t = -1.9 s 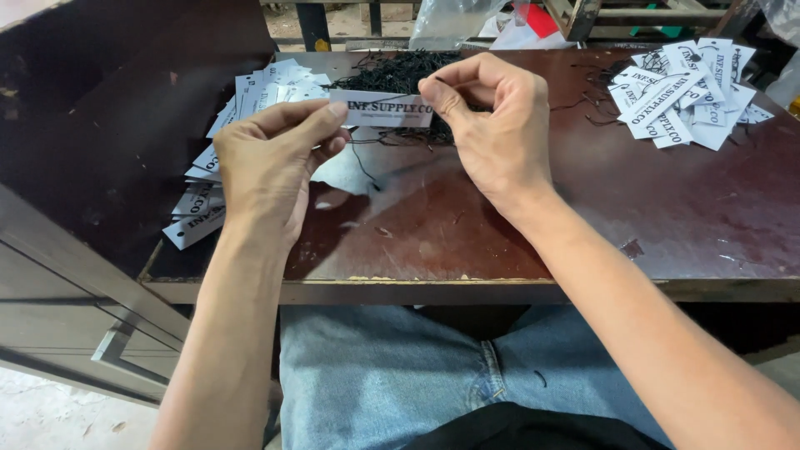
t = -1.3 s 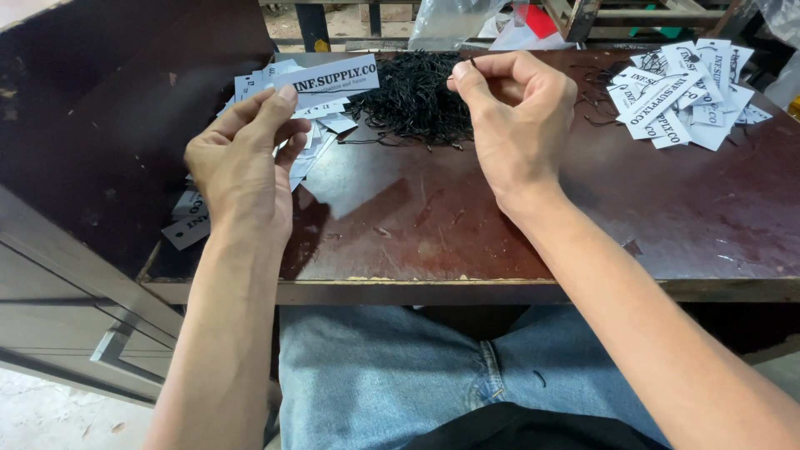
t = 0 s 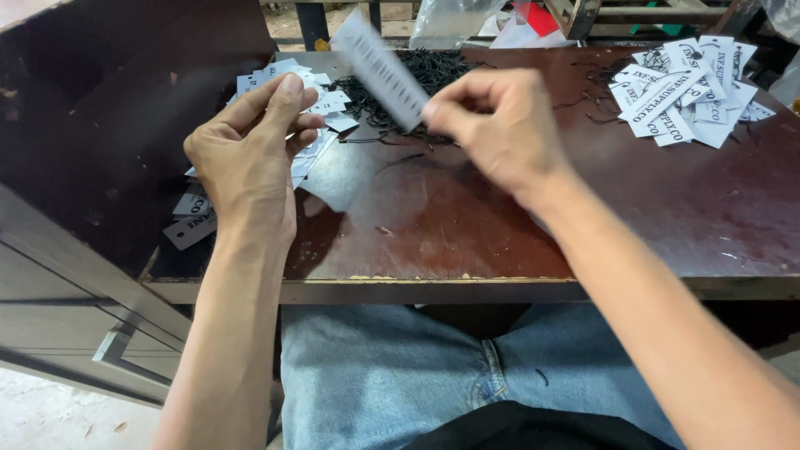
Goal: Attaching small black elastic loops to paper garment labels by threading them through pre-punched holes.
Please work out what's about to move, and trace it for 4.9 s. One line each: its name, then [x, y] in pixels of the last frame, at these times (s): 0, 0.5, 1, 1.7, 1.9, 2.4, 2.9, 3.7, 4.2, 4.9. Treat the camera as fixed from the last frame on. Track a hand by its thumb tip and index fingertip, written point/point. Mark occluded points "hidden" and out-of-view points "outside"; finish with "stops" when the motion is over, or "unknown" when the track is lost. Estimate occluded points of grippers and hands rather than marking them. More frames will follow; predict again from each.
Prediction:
white paper garment label: [381, 72] [643, 48] [647, 94] stops
black elastic loop: hidden hidden hidden hidden hidden hidden hidden [386, 133] [386, 141] [350, 137]
left hand: [298, 76]/[302, 77] [307, 85]/[308, 89] [308, 84]/[315, 93] [346, 113]/[355, 128] [357, 129]/[368, 135] [321, 150]/[309, 119] [315, 148]/[305, 155] [358, 148]/[382, 102] [363, 129]/[368, 124] [318, 92]/[327, 107]
right hand: [425, 112]/[422, 110] [652, 90]/[649, 93] [682, 109]/[686, 109] [439, 112]/[438, 110] [441, 123]/[435, 126] [450, 117]/[440, 122] [443, 119]/[437, 120] [394, 129]/[394, 121] [399, 138]/[399, 129] [437, 109]/[438, 104]

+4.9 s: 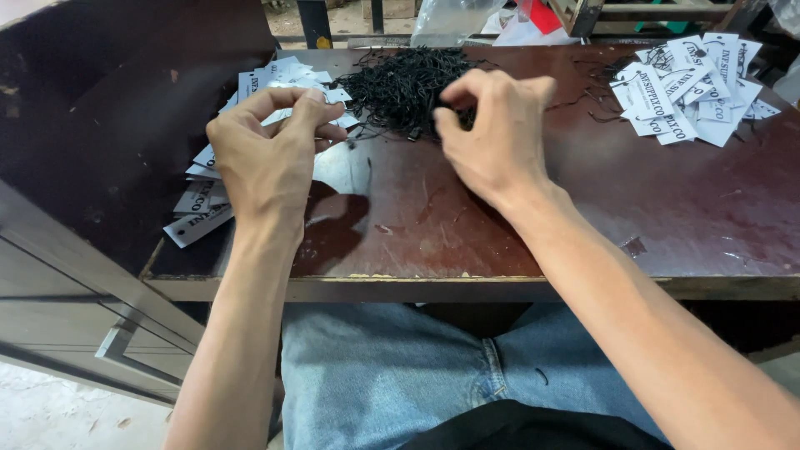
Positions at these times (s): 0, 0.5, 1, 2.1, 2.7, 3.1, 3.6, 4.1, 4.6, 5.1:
white paper garment label: hidden hidden hidden hidden hidden hidden hidden [320, 136] [361, 130] [359, 122]
black elastic loop: [352, 135] [371, 156] [367, 133] hidden [389, 178] [391, 175] [402, 173] [399, 175] [399, 173] [404, 162]
left hand: [320, 90]/[330, 105] [368, 112]/[379, 136] [351, 97]/[359, 107] [318, 91]/[320, 102] [383, 117]/[381, 133] [336, 126]/[326, 83] [313, 144]/[312, 134] [277, 95]/[327, 155] [362, 137]/[354, 144] [364, 120]/[358, 120]
right hand: [439, 108]/[441, 103] [398, 153]/[371, 141] [376, 129]/[382, 136] [451, 105]/[449, 126] [388, 132]/[375, 124] [395, 115]/[398, 130] [395, 113]/[395, 118] [396, 126]/[392, 130] [375, 127]/[378, 125] [399, 105]/[399, 112]

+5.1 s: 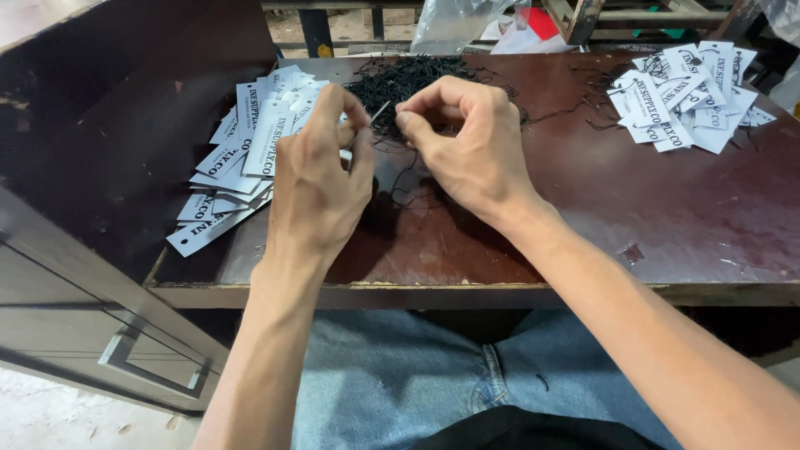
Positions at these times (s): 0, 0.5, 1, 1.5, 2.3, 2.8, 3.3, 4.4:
black elastic loop: [402, 171] [400, 180] [403, 177] [406, 178] [404, 174] [405, 180] stops
left hand: [363, 130]/[358, 131] [372, 128]/[355, 173] [380, 130]/[371, 125] [387, 126]/[372, 134] [379, 126]/[369, 133] [379, 124]/[369, 128] [381, 128]/[386, 114] [379, 122]/[388, 120]
right hand: [397, 115]/[398, 122] [391, 121]/[391, 130] [390, 129]/[393, 129] [388, 126]/[389, 121] [388, 125]/[385, 131] [391, 124]/[382, 135] [389, 124]/[399, 147] [380, 122]/[376, 131]

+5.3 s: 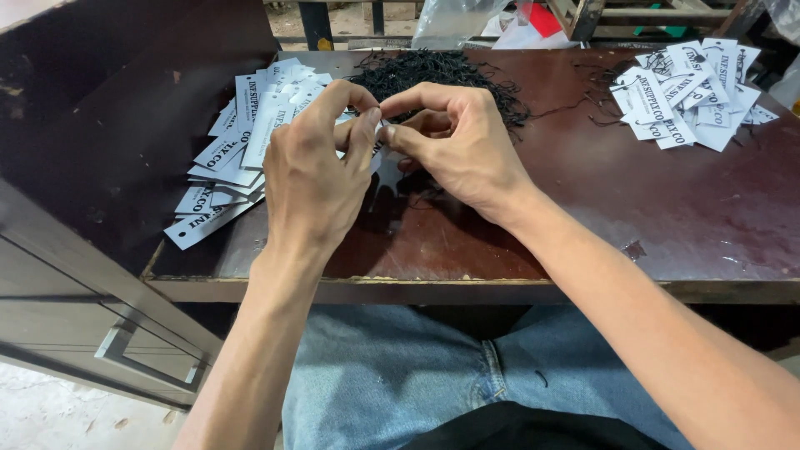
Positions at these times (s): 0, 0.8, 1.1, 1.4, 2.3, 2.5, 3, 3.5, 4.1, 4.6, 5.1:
white paper garment label: [374, 148] [367, 152] [347, 141] [323, 129] [343, 129] [357, 132] [515, 39] [654, 106] [659, 103] [665, 99] [665, 99]
black elastic loop: [408, 177] [410, 144] [389, 140] [375, 89] [331, 92] [348, 88] hidden hidden hidden hidden hidden
left hand: [375, 113]/[367, 120] [373, 116]/[377, 129] [345, 104]/[352, 118] [313, 91]/[320, 104] [329, 100]/[325, 104] [346, 99]/[338, 102] [338, 94]/[336, 92] [340, 99]/[343, 103] [347, 99]/[350, 112] [351, 104]/[356, 112] [394, 135]/[398, 131]
right hand: [374, 134]/[370, 121] [385, 106]/[388, 100] [406, 84]/[408, 83] [435, 70]/[435, 67] [380, 139]/[376, 144] [367, 151]/[375, 168] [519, 73]/[510, 59] [665, 111]/[697, 109] [563, 91]/[570, 101] [473, 127]/[467, 140] [421, 121]/[424, 130]

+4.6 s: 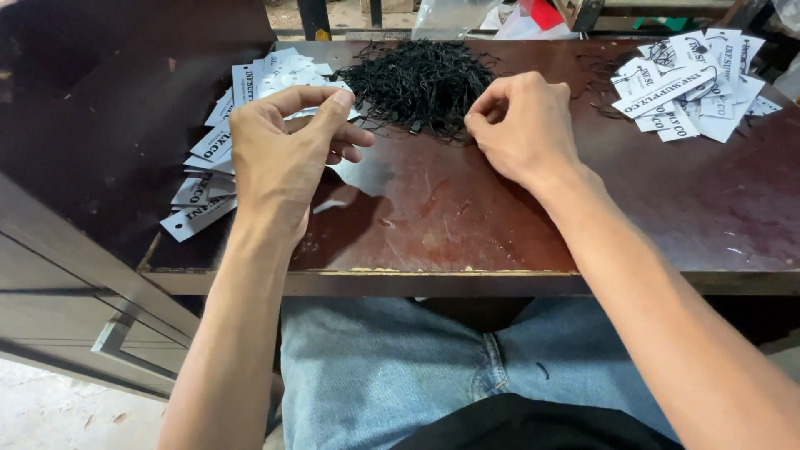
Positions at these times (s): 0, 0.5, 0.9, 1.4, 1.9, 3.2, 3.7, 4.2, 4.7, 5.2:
black elastic loop: hidden [419, 126] [423, 136] [428, 149] [392, 125] [351, 136] [382, 129] [398, 145] [382, 132] [364, 125]
left hand: [352, 91]/[357, 100] [396, 124]/[400, 120] [432, 137]/[437, 108] [384, 121]/[397, 125] [347, 96]/[354, 104] [323, 94]/[324, 113] [371, 109]/[376, 117] [398, 104]/[398, 112] [365, 102]/[377, 101] [322, 87]/[326, 91]
right hand: [475, 117]/[468, 131] [423, 110]/[426, 120] [417, 125]/[418, 126] [406, 126]/[411, 121] [412, 130]/[405, 127] [429, 130]/[432, 105] [391, 102]/[377, 112] [395, 121]/[396, 124] [384, 124]/[382, 123] [391, 134]/[396, 123]

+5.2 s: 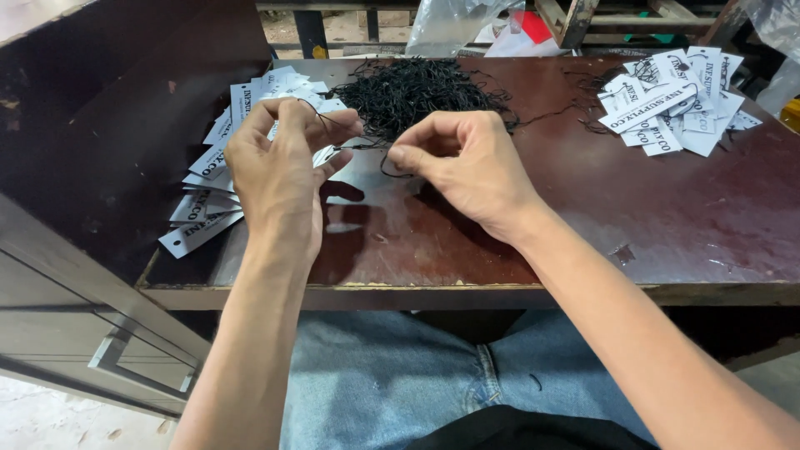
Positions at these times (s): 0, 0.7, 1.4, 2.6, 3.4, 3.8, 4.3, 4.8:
black elastic loop: [356, 145] [340, 144] [407, 178] [394, 168] [395, 168] [393, 168] [394, 168] [410, 174]
white paper garment label: hidden hidden hidden hidden [293, 122] [281, 117] [357, 148] [378, 157]
left hand: [315, 110]/[319, 114] [252, 107]/[249, 114] [389, 142]/[398, 139] [296, 164]/[284, 132] [278, 156]/[267, 132] [261, 136]/[266, 145] [350, 153]/[356, 156] [404, 149]/[404, 148]
right hand: [382, 153]/[387, 142] [404, 171]/[417, 176] [385, 137]/[386, 149] [390, 145]/[404, 143] [391, 146]/[403, 146] [390, 148]/[402, 144] [393, 142]/[401, 97] [398, 140]/[398, 137]

